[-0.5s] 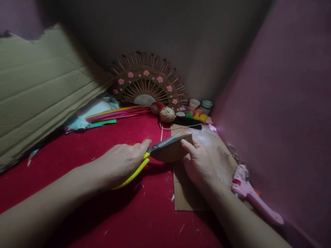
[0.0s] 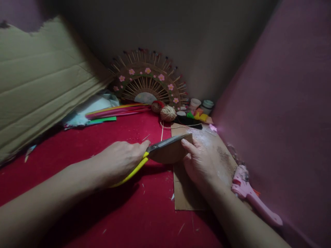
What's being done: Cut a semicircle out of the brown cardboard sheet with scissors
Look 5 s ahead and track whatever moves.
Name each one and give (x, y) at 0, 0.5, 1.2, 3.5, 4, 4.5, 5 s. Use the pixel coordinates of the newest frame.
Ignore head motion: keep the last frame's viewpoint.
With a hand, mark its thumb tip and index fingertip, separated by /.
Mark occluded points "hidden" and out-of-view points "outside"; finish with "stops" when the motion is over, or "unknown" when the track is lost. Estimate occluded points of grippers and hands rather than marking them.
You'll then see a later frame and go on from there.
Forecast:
scissors with yellow and red handles: (146, 153) (145, 154) (145, 155) (145, 143) (137, 133) (124, 134) (124, 132)
brown cardboard semicircle: (171, 151) (171, 152) (171, 153) (169, 152) (168, 150) (165, 151) (162, 156)
left hand: (144, 158)/(148, 150) (139, 161)/(148, 152) (137, 161)/(145, 155) (144, 153)/(148, 141) (153, 145)/(150, 134) (131, 135)/(124, 131) (152, 146)/(146, 146)
right hand: (183, 139)/(182, 134) (183, 139)/(182, 134) (183, 138)/(183, 136) (185, 138)/(186, 137) (179, 142)/(177, 140) (170, 152)/(171, 143) (173, 151)/(170, 139)

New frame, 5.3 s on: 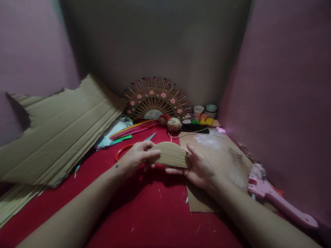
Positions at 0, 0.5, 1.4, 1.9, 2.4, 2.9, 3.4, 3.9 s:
brown cardboard semicircle: (170, 155) (171, 163) (168, 163) (173, 157) (185, 169) hidden hidden hidden
white paper plate half: (118, 127) (118, 127) (118, 127) (126, 126) (167, 161) (173, 162) stops
left hand: (161, 152)/(156, 153) (167, 168)/(165, 164) (115, 130)/(109, 127) (117, 124)/(113, 117) (161, 143)/(156, 145) (166, 149)/(162, 147) (164, 150)/(166, 147) (166, 152)/(167, 148)
right hand: (183, 145)/(170, 147) (172, 173)/(165, 169) (172, 172)/(168, 172) (175, 154)/(169, 158) (178, 146)/(163, 153) (174, 153)/(164, 155) (181, 144)/(164, 152) (176, 157)/(166, 154)

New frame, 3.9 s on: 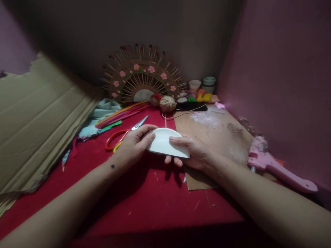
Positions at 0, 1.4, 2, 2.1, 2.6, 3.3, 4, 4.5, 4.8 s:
white paper plate half: (168, 143) (163, 143) (166, 145) (165, 145) (163, 145) (155, 144) (152, 142) stops
left hand: (157, 134)/(159, 131) (152, 137)/(161, 125) (155, 148)/(156, 142) (154, 149)/(155, 142) (152, 150)/(154, 143) (144, 151)/(147, 142) (140, 152)/(149, 135) (139, 150)/(149, 129) (142, 150)/(146, 113)
right hand: (169, 139)/(158, 137) (168, 137)/(158, 138) (170, 132)/(156, 138) (170, 131)/(156, 138) (169, 134)/(162, 128) (158, 163)/(161, 128) (162, 146)/(162, 149) (167, 138)/(164, 154) (174, 132)/(168, 154)

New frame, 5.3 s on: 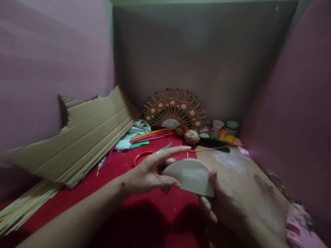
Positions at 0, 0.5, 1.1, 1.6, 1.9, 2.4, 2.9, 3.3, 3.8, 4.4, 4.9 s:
white paper plate half: (190, 176) (190, 173) (189, 173) (187, 174) (187, 175) (188, 174) (189, 172) (197, 179) (196, 182) (193, 180) (192, 184)
left hand: (183, 186)/(190, 148) (178, 171)/(184, 162) (178, 174)/(183, 162) (178, 174)/(184, 163) (178, 175)/(184, 164) (176, 175)/(183, 168) (179, 174)/(187, 168) (188, 185)/(201, 175) (196, 192)/(194, 162) (187, 175)/(194, 159) (184, 177)/(192, 179)
right hand: (210, 169)/(206, 207) (203, 166)/(187, 176) (204, 168)/(188, 177) (201, 173)/(193, 180) (199, 174)/(190, 175) (198, 175)/(190, 169) (201, 171)/(194, 173) (215, 169)/(214, 186) (216, 169)/(212, 184) (206, 163)/(203, 182) (202, 165)/(202, 185)

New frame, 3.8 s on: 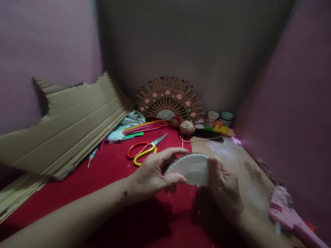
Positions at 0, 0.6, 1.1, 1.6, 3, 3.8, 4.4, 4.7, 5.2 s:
white paper plate half: (189, 169) (186, 168) (185, 172) (188, 169) (185, 170) (187, 167) (183, 179) (191, 200) (193, 197)
left hand: (188, 179)/(188, 151) (180, 163)/(187, 148) (177, 166)/(185, 167) (180, 169)/(185, 170) (177, 168)/(176, 171) (176, 163)/(176, 167) (174, 172)/(172, 174) (177, 188)/(176, 190) (179, 197)/(189, 179)
right hand: (209, 157)/(204, 171) (199, 152)/(196, 170) (195, 153)/(194, 173) (204, 157)/(205, 174) (198, 154)/(200, 171) (204, 157)/(202, 173) (186, 166)/(184, 169) (182, 183)/(180, 188) (189, 178)/(184, 189)

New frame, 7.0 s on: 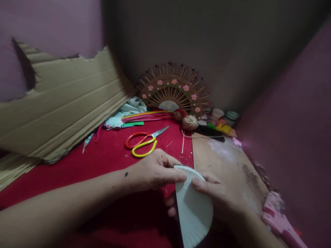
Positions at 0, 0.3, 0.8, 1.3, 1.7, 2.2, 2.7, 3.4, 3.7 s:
scissors with yellow and red handles: (148, 138) (148, 138) (148, 138) (148, 138) (148, 138) (148, 138) (151, 138) (177, 157) (177, 163)
brown cardboard semicircle: hidden hidden hidden hidden (202, 189) (203, 158) (215, 148) (237, 147) (233, 149)
white paper plate half: (194, 204) (194, 204) (196, 205) (188, 200) (178, 145) (180, 157) stops
left hand: (188, 178)/(186, 186) (185, 177)/(188, 181) (175, 177)/(191, 171) (171, 160)/(182, 147) (165, 137)/(163, 135) (179, 148)/(174, 154) (160, 143)/(158, 141) (175, 170)/(179, 159) (176, 171)/(178, 156)

